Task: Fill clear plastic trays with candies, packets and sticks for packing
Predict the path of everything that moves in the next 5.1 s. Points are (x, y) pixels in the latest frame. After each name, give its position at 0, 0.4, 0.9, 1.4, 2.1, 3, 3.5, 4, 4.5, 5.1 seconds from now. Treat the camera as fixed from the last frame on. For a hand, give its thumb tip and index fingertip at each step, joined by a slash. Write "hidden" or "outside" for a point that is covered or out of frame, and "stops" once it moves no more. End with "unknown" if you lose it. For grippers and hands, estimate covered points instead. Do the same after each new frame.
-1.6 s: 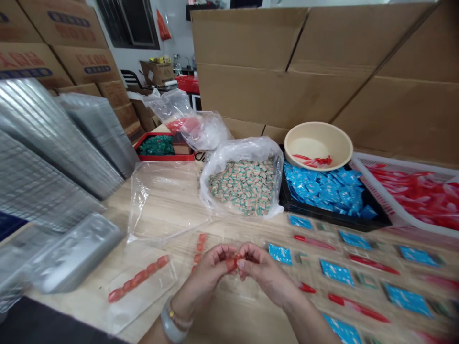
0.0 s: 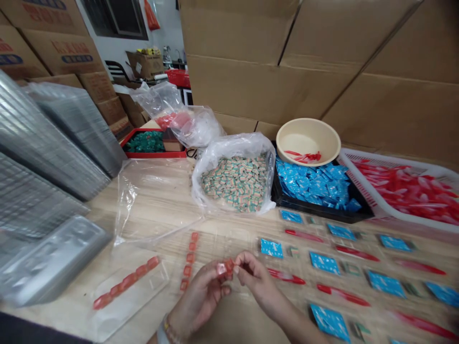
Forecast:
small red wrapped candies: (226, 269) (229, 282) (226, 285) (226, 262) (230, 234) stops
clear tray with red candies: (129, 290) (129, 290) (129, 290) (129, 290) (129, 290) (129, 290) (119, 303) (129, 302) (148, 325) (298, 300)
left hand: (225, 267)/(229, 267) (232, 285)/(237, 285) (230, 285)/(234, 285) (227, 262)/(228, 258) (227, 258)/(231, 257) (227, 286)/(237, 280) outside/(72, 343) outside outside (277, 290)/(266, 266)
right hand: (233, 268)/(238, 272) (235, 277)/(237, 278) (235, 285)/(241, 287) (239, 273)/(227, 267) (234, 235)/(229, 237) (230, 243)/(225, 243) (228, 265)/(229, 270) outside/(195, 342) outside/(211, 311) outside/(364, 339)

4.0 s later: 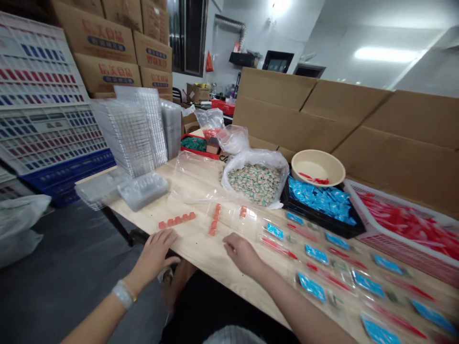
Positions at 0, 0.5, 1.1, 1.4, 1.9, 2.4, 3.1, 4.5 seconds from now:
clear tray with red candies: (177, 226) (199, 224) (288, 250) (283, 238) (274, 237) (280, 242) stops
clear tray with red candies: (218, 220) (218, 220) (218, 220) (218, 220) (218, 220) (218, 220) (208, 244) (193, 185)
left hand: (177, 251)/(178, 237) (198, 239)/(197, 234) (276, 233)/(271, 224) (275, 222)/(272, 218) (260, 219)/(258, 215) (205, 275)/(209, 249) (196, 265)/(206, 259) (180, 171)/(177, 172)
right hand: (229, 244)/(222, 243) (231, 245)/(235, 227) (326, 263)/(328, 269) (310, 254)/(310, 250) (290, 247)/(289, 237) (225, 270)/(225, 245) (209, 274)/(207, 268) (238, 161)/(234, 163)

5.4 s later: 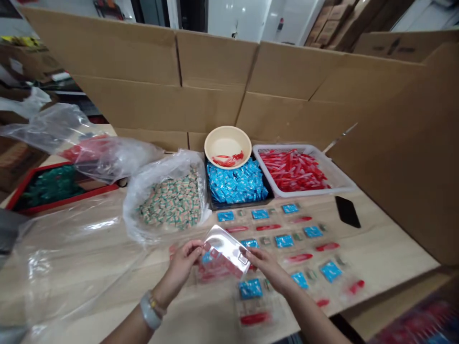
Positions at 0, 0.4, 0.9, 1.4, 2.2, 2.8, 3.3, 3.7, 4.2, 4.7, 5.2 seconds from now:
clear tray with red candies: (224, 251) (240, 231) (233, 223) stops
empty clear plastic bag: (79, 258) (79, 258) (79, 258) (79, 258) (94, 261) (118, 264) (115, 266) (122, 258) (131, 255) stops
left hand: (205, 249)/(206, 248) (227, 235)/(226, 233) (221, 229)/(220, 225) (177, 261)/(176, 250) (116, 271)/(125, 264) (95, 241)/(105, 233) (78, 309)/(95, 290) (108, 274)/(113, 276) (62, 209)/(75, 210) (64, 175)/(70, 173) (56, 180)/(59, 181)

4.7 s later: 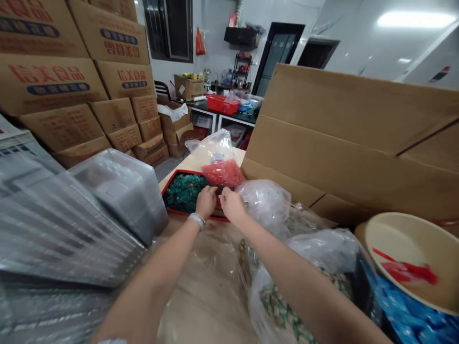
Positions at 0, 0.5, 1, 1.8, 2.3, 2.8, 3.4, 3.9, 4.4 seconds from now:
empty clear plastic bag: (207, 287) (207, 287) (207, 287) (199, 320) (208, 306) (207, 309) (208, 313) (201, 315) (196, 338)
left hand: (213, 194)/(215, 192) (192, 186)/(192, 186) (195, 178)/(196, 178) (185, 238)/(189, 236) (192, 320)/(189, 295) (209, 334)/(216, 317) (198, 321)/(200, 298) (172, 314)/(159, 295) (181, 290)/(192, 299)
right hand: (222, 198)/(221, 198) (211, 271)/(206, 272) (220, 306)/(214, 302) (208, 282)/(211, 261) outside outside (231, 206)/(224, 194) (208, 301)/(202, 303) (210, 311)/(203, 313)

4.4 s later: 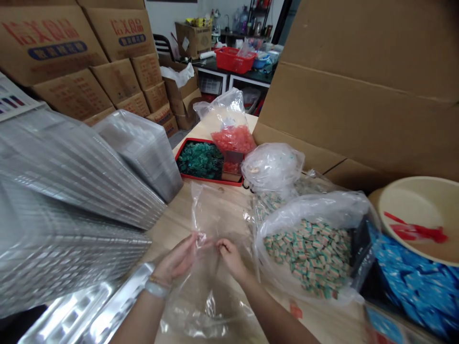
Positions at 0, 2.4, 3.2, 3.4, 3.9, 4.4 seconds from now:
empty clear plastic bag: (210, 263) (208, 246) (208, 241) stops
left hand: (196, 229)/(206, 237) (170, 215)/(170, 219) (241, 205)/(244, 204) (244, 205)/(246, 207) (235, 206)/(237, 208) (230, 199)/(230, 202)
right hand: (220, 248)/(215, 248) (241, 237)/(240, 237) (253, 213)/(247, 207) (251, 208)/(249, 206) (251, 209)/(250, 208) (237, 208)/(234, 209)

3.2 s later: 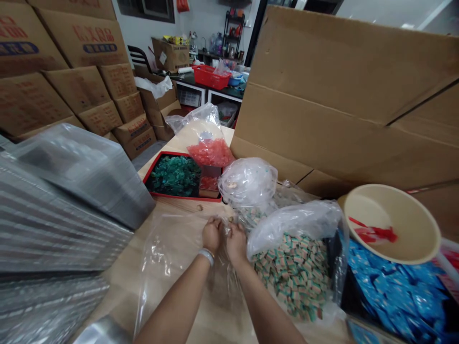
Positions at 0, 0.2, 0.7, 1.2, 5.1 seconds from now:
left hand: (221, 224)/(224, 223) (224, 224)/(227, 226) (215, 226)/(217, 229) (209, 220)/(208, 223) unknown
right hand: (233, 233)/(227, 226) (232, 227)/(229, 225) (232, 228)/(230, 227) (216, 230)/(214, 230) unknown

